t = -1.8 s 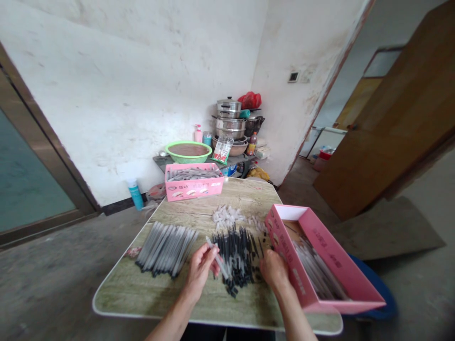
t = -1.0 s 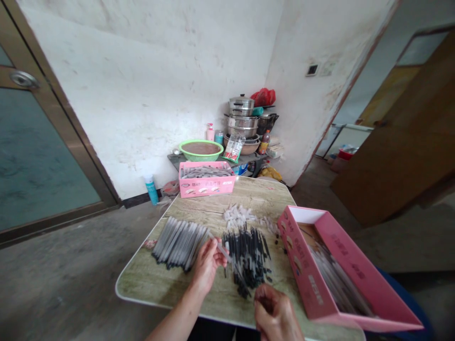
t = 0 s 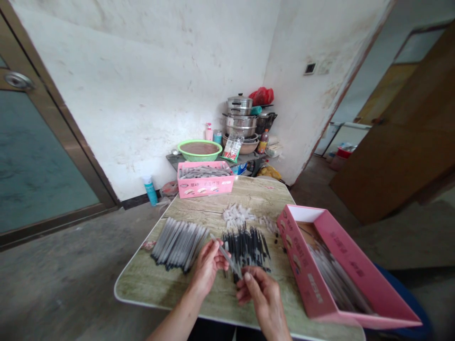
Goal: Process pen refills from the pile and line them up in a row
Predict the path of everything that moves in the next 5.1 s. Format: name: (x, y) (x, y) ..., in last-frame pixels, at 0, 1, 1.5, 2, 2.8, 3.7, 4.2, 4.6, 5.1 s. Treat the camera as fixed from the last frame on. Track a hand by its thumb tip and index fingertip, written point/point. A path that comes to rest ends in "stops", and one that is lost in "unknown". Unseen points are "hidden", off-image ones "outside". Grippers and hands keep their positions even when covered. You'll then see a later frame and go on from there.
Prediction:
small black pen end plug: hidden hidden (264, 266) (242, 269) (238, 263) stops
right hand: (247, 273)/(242, 273) (271, 270)/(266, 273) (263, 267)/(264, 268) (246, 266)/(245, 271) (240, 265)/(241, 264) (242, 262)/(238, 274) (243, 261)/(237, 276) (243, 262)/(238, 275) (241, 263)/(240, 267)

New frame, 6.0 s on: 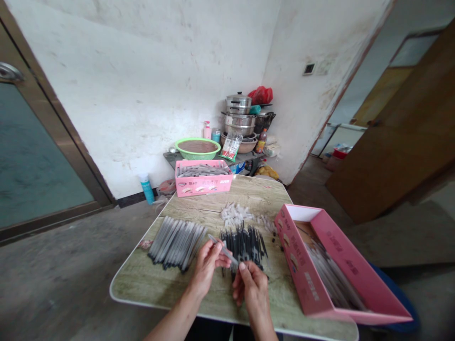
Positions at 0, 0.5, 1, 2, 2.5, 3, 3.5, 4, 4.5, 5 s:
translucent grey pen barrel: (225, 251) (228, 255) (229, 256) (225, 252) (225, 253) (232, 259) (238, 257) (236, 255) (235, 257) (196, 236)
small translucent white pen cap: hidden hidden hidden hidden (243, 210) (250, 238) (247, 242) (244, 246) (242, 249) hidden
left hand: (221, 245)/(224, 245) (223, 246)/(226, 247) (228, 251)/(231, 253) (227, 249)/(229, 254) (227, 248)/(229, 255) (233, 256)/(241, 263) (236, 261)/(243, 269) (235, 258)/(240, 267) (233, 258)/(237, 270) (210, 240)/(214, 235)
right hand: (241, 263)/(239, 280) (244, 267)/(238, 279) (238, 270)/(235, 286) (244, 217)/(242, 216) (239, 215)/(239, 213) (255, 232)/(253, 238) (250, 236)/(248, 241) (245, 240)/(247, 248) (243, 242)/(245, 251) (264, 252)/(261, 247)

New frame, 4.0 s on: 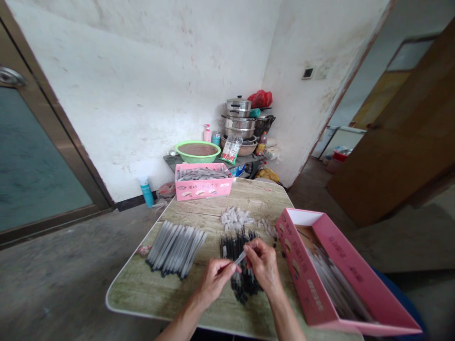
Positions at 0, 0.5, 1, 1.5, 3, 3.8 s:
translucent grey pen barrel: (237, 262) (236, 264) (196, 242) hidden hidden hidden
left hand: (236, 265)/(240, 275) (234, 265)/(238, 278) (210, 246)/(214, 241) (186, 245)/(191, 237) (232, 254)/(234, 249) (223, 249)/(228, 245)
right hand: (246, 247)/(248, 255) (244, 249)/(246, 258) (265, 259)/(262, 253) (271, 268)/(267, 263) (279, 282)/(272, 278) (324, 287)/(321, 290)

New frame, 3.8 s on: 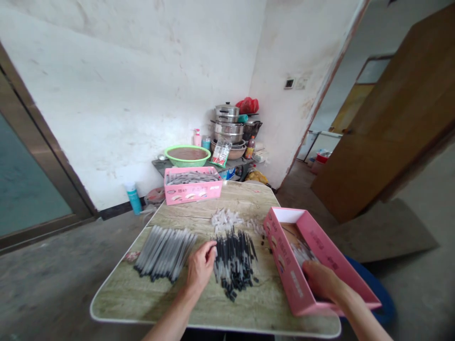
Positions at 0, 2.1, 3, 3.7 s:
translucent grey pen barrel: hidden (250, 249) (249, 250) (235, 256)
right hand: (306, 276)/(303, 279) (248, 251)/(248, 260) (249, 249)/(248, 254) (234, 256)/(233, 265)

